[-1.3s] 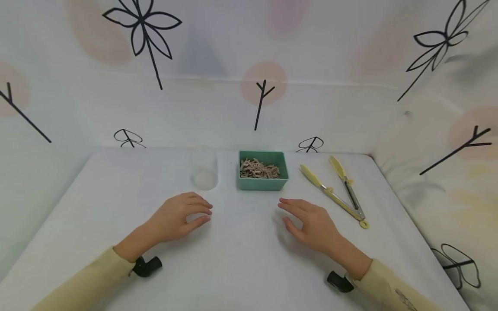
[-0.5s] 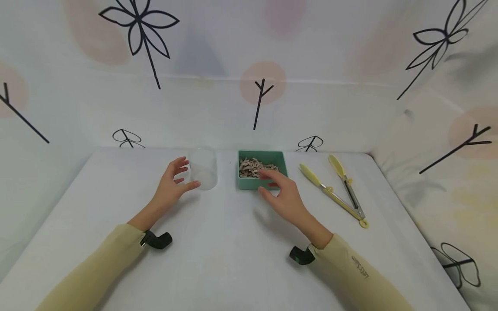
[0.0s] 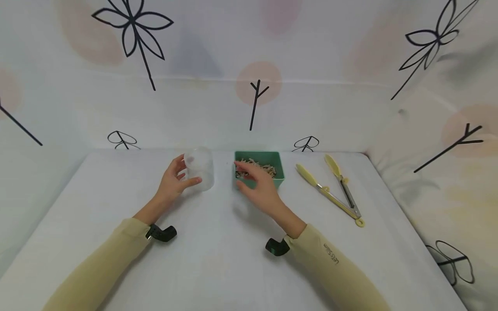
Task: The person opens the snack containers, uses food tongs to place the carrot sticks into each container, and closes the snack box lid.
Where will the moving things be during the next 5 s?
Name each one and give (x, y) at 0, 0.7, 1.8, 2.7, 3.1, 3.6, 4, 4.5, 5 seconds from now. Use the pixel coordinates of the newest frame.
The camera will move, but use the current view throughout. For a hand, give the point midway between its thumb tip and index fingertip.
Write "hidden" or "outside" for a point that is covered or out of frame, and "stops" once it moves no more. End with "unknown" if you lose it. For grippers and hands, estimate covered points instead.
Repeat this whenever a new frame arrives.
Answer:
clear plastic jar: (199, 171) (205, 178) (223, 198) stops
clear round lid: (198, 157) (206, 163) (239, 190) (240, 187) (241, 189) (240, 189) (242, 189) stops
left hand: (199, 167) (207, 174) (233, 201) (233, 196) stops
right hand: (242, 173) (233, 176) (240, 189) (242, 185) (244, 188) (246, 188) (247, 186) (248, 186) (251, 189)

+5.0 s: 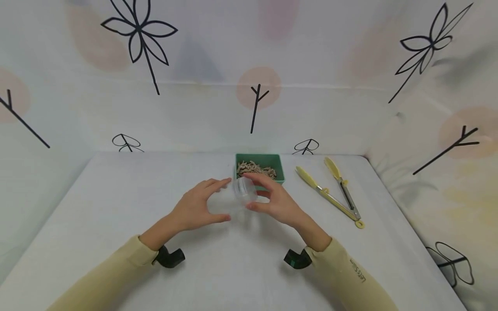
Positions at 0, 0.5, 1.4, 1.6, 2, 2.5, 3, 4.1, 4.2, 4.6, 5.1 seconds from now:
clear plastic jar: (227, 198) (223, 194) (211, 192) stops
clear round lid: (245, 191) (257, 194) (263, 214) stops
left hand: (237, 199) (231, 193) (218, 190) (217, 190) (217, 191) (216, 191) (213, 186) stops
right hand: (251, 190) (260, 193) (265, 214) (263, 213) (263, 214) (264, 213) (290, 200) (338, 180) stops

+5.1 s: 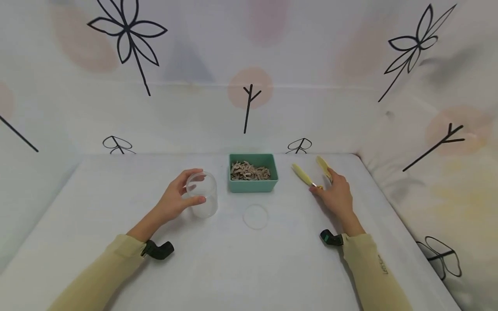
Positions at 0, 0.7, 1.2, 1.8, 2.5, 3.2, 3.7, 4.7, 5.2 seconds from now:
yellow food tongs: (328, 190) (326, 184) (314, 170) (295, 166) (284, 162) (292, 160) (288, 155) (247, 161) (258, 157)
bunch of beige sticks: hidden hidden hidden hidden (244, 168) (246, 164) (240, 159) (199, 176) hidden
right hand: (328, 180) (326, 178) (309, 165) (285, 168) (275, 167) (283, 163) (279, 157) (237, 170) (249, 163)

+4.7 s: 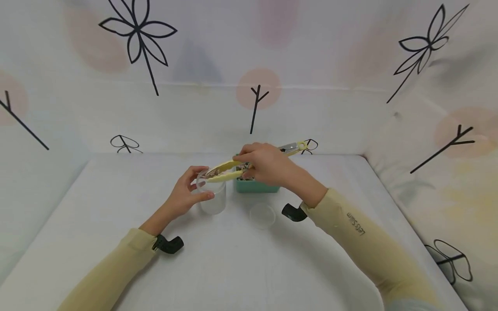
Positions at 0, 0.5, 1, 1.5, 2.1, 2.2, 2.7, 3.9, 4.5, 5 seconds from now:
yellow food tongs: (255, 162) (266, 157) (291, 161) (283, 161) (279, 160) (281, 159) (291, 157) (296, 149) (294, 144) (267, 143)
bunch of beige sticks: hidden hidden hidden hidden (241, 170) (242, 170) (248, 164) (249, 156) (245, 152) (213, 159)
right hand: (245, 170) (256, 163) (280, 164) (273, 166) (271, 168) (273, 167) (283, 161) (288, 152) (285, 147) (256, 151)

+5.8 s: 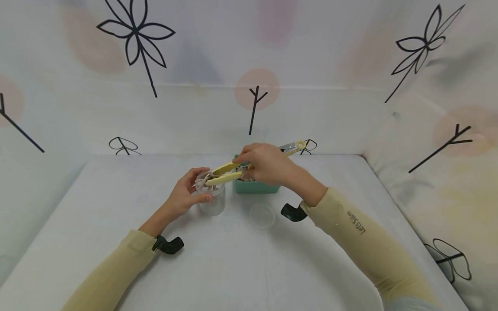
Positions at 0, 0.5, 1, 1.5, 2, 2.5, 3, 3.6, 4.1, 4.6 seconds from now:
yellow food tongs: (255, 162) (256, 162) (273, 156) (298, 160) (293, 159) (291, 161) (299, 158) (300, 151) (288, 146) (262, 152)
bunch of beige sticks: (205, 183) (211, 206) stops
bunch of beige sticks: hidden hidden hidden hidden hidden (249, 170) (253, 166) (253, 160) (239, 155) (212, 172)
right hand: (244, 172) (246, 171) (264, 161) (287, 166) (284, 167) (282, 166) (290, 162) (290, 156) (277, 151) (250, 163)

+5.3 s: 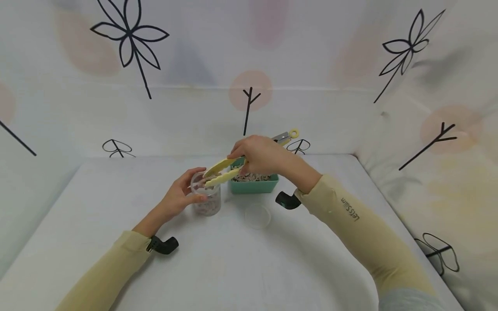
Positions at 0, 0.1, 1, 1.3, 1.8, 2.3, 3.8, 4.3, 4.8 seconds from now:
yellow food tongs: (251, 156) (251, 156) (260, 151) (276, 151) (287, 159) (283, 159) (285, 149) (259, 151) (249, 159)
bunch of beige sticks: hidden hidden hidden hidden hidden hidden (240, 156) (209, 165) (202, 179)
right hand: (240, 168) (239, 168) (250, 161) (267, 159) (277, 165) (273, 167) (277, 154) (250, 159) (238, 170)

